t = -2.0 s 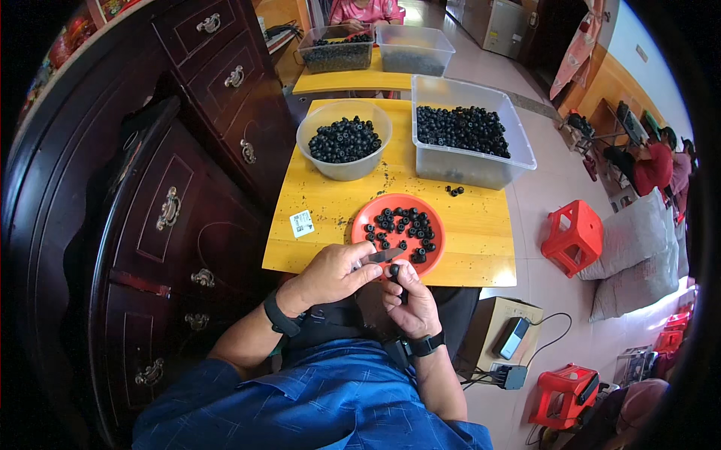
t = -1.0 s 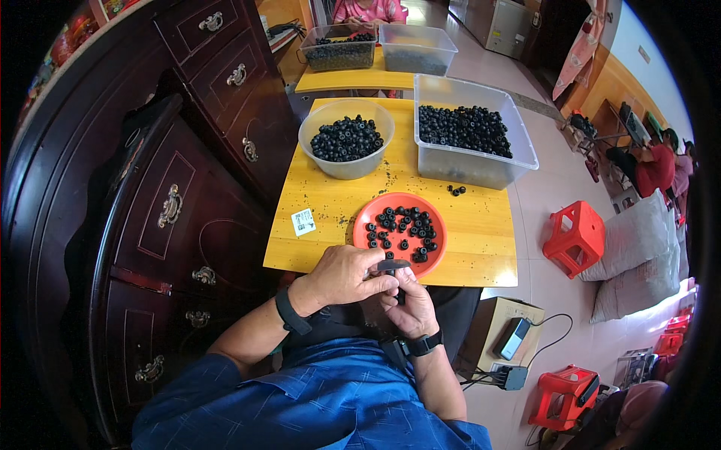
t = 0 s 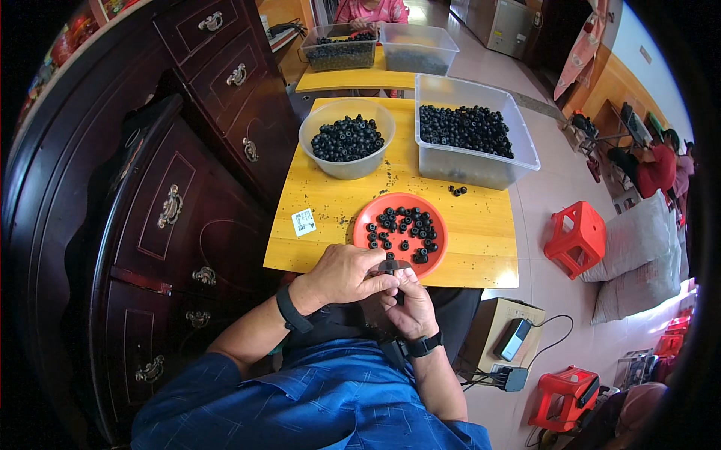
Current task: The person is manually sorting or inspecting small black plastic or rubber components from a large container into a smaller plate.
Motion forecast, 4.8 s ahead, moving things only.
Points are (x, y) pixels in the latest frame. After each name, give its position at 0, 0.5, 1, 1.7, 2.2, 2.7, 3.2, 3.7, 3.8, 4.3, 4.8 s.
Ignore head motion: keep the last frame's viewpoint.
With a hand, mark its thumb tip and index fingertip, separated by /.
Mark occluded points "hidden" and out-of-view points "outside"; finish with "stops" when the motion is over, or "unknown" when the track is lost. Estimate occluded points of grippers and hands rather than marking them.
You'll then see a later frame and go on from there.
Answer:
small metal knife: (385, 267) (386, 259) (387, 251) (396, 283) (386, 266) (388, 264) (390, 264) (384, 256) (383, 255) (377, 244) (372, 248)
handful of small black rubber parts: (400, 297) (404, 295) (399, 290) (401, 286) (403, 283) (398, 289) (400, 291) (398, 289) (398, 288) hidden hidden
left hand: (396, 283)/(374, 271) (395, 275)/(378, 266) (387, 258)/(383, 245) (392, 291)/(388, 280) (391, 278)/(380, 267) (387, 278)/(372, 269) (392, 281)/(386, 268) (392, 274)/(382, 265) (391, 274)/(387, 266) (386, 265)/(385, 262) (385, 259)/(379, 268)
right hand: (400, 272)/(396, 267) (405, 266)/(399, 264) (404, 263)/(393, 262) (410, 255)/(393, 250) (410, 259)/(400, 256) (400, 264)/(394, 263) stops

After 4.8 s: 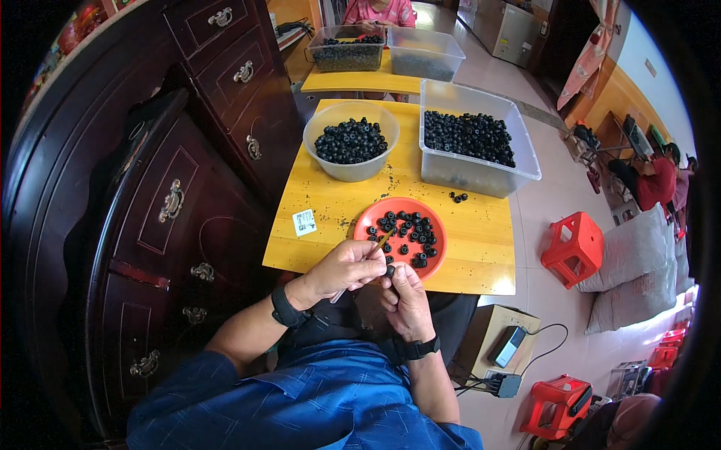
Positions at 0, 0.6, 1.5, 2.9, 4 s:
small metal knife: (372, 251) (377, 258) (380, 261) (388, 264) (385, 259)
left hand: (385, 263)/(378, 271) (386, 263)/(387, 276) (391, 275)/(380, 280) (398, 284)/(374, 269) (395, 276)/(397, 271)

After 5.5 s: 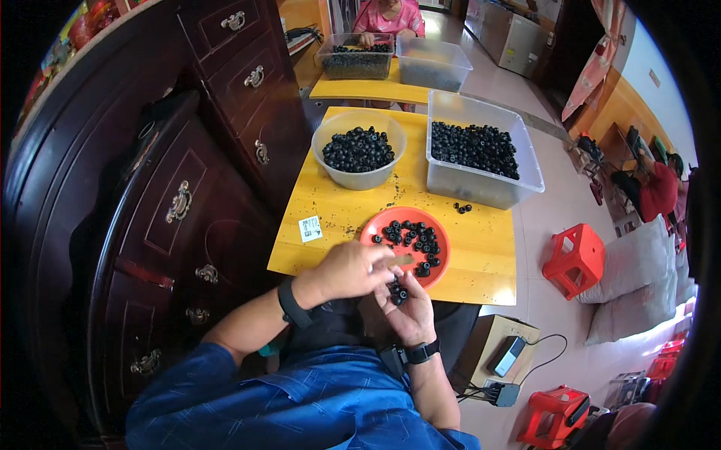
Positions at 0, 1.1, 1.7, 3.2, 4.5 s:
small metal knife: (390, 263) (388, 278) (381, 264) (388, 273) (379, 173)
left hand: (390, 273)/(388, 260) (386, 281)/(396, 265) (387, 282)/(375, 267) (395, 287)/(373, 277) (383, 196)/(372, 189)

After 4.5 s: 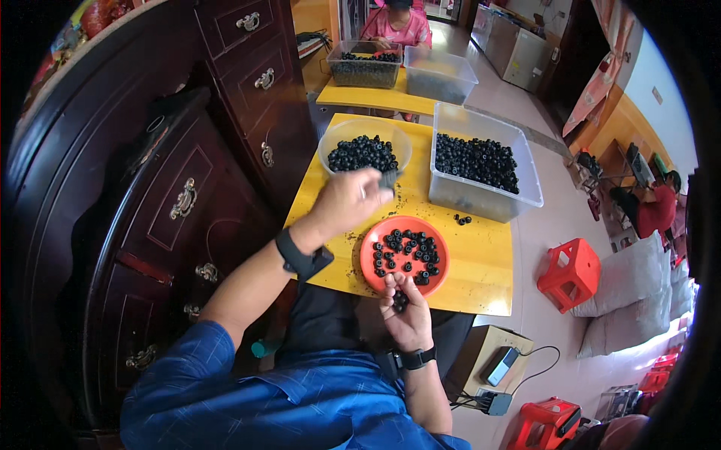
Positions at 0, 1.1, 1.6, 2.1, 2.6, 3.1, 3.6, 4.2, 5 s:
small metal knife: (384, 182) (396, 289) (386, 279) (379, 264) (385, 274) (388, 275) (391, 276) (387, 265) (397, 246)
handful of small black rubber parts: (400, 300) (400, 303) (397, 308) (399, 309) (398, 309) (398, 309) (399, 308) (400, 299) (400, 284)
left hand: (388, 204)/(377, 197) (391, 295)/(390, 288) (383, 289)/(382, 280) (387, 282)/(386, 273) (393, 292)/(373, 279) (396, 291)/(374, 279) (397, 290)/(374, 280) (395, 277)/(394, 264) (391, 255)/(391, 240)
right hand: (411, 278)/(399, 276) (410, 278)/(394, 268) (396, 283)/(393, 279) (405, 280)/(395, 276) (405, 281)/(395, 278) (403, 283)/(397, 278) (405, 283)/(401, 280) (407, 272)/(396, 267) (414, 260)/(394, 254)

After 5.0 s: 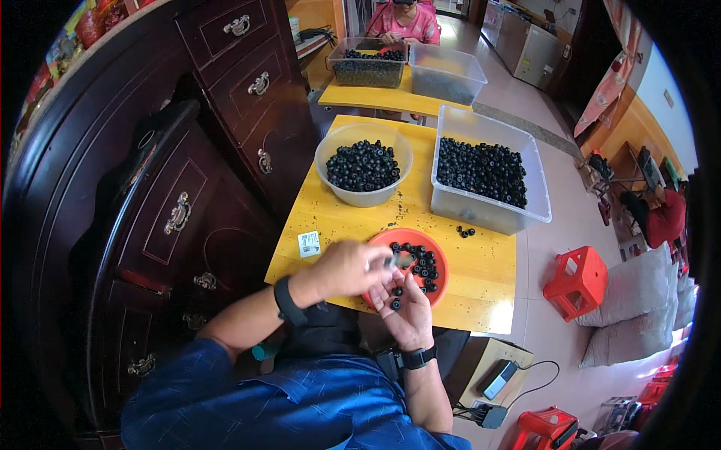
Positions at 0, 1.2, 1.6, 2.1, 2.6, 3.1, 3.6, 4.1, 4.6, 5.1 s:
small metal knife: (394, 261) (391, 284) (390, 288) (391, 275) (400, 278) (403, 284) (400, 280) (351, 218) (359, 259) (345, 275)
small black rubber ring: hidden (399, 303) (403, 294) (408, 282) (402, 286) (401, 287) (400, 287) hidden hidden hidden
left hand: (387, 271)/(388, 255) (398, 293)/(407, 279) (395, 286)/(409, 273) (399, 294)/(394, 277) (408, 298)/(386, 280) (409, 297)/(385, 286) (399, 291)/(396, 278) (367, 223)/(362, 205) (366, 270)/(356, 270) (354, 286)/(354, 281)
right hand: (412, 275)/(391, 268) (412, 285)/(395, 277) (413, 285)/(403, 275) (418, 282)/(411, 279) (416, 283)/(405, 275) (413, 288)/(408, 278) (410, 282)/(401, 273) (337, 380)/(327, 378) outside outside

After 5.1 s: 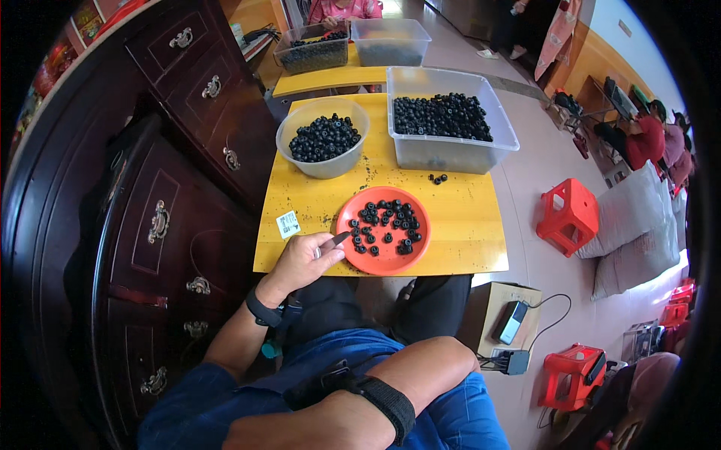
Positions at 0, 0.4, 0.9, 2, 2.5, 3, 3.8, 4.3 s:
small metal knife: (328, 245) (318, 260) (329, 259) (352, 273) (373, 262) (383, 241) (349, 253) (351, 255)
small black rubber ring: hidden hidden hidden hidden hidden (403, 255) (371, 260) (367, 263)
left hand: (340, 254)/(339, 250) (331, 269)/(328, 265) (344, 268)/(342, 262) (356, 283)/(359, 263) (374, 274)/(374, 257) (393, 256)/(395, 247) (350, 265)/(346, 256) (359, 273)/(343, 261)
right hand: outside outside outside (394, 241)/(364, 237) (388, 259)/(380, 251) (414, 251)/(408, 242) (383, 257)/(375, 255) (377, 260)/(369, 252)

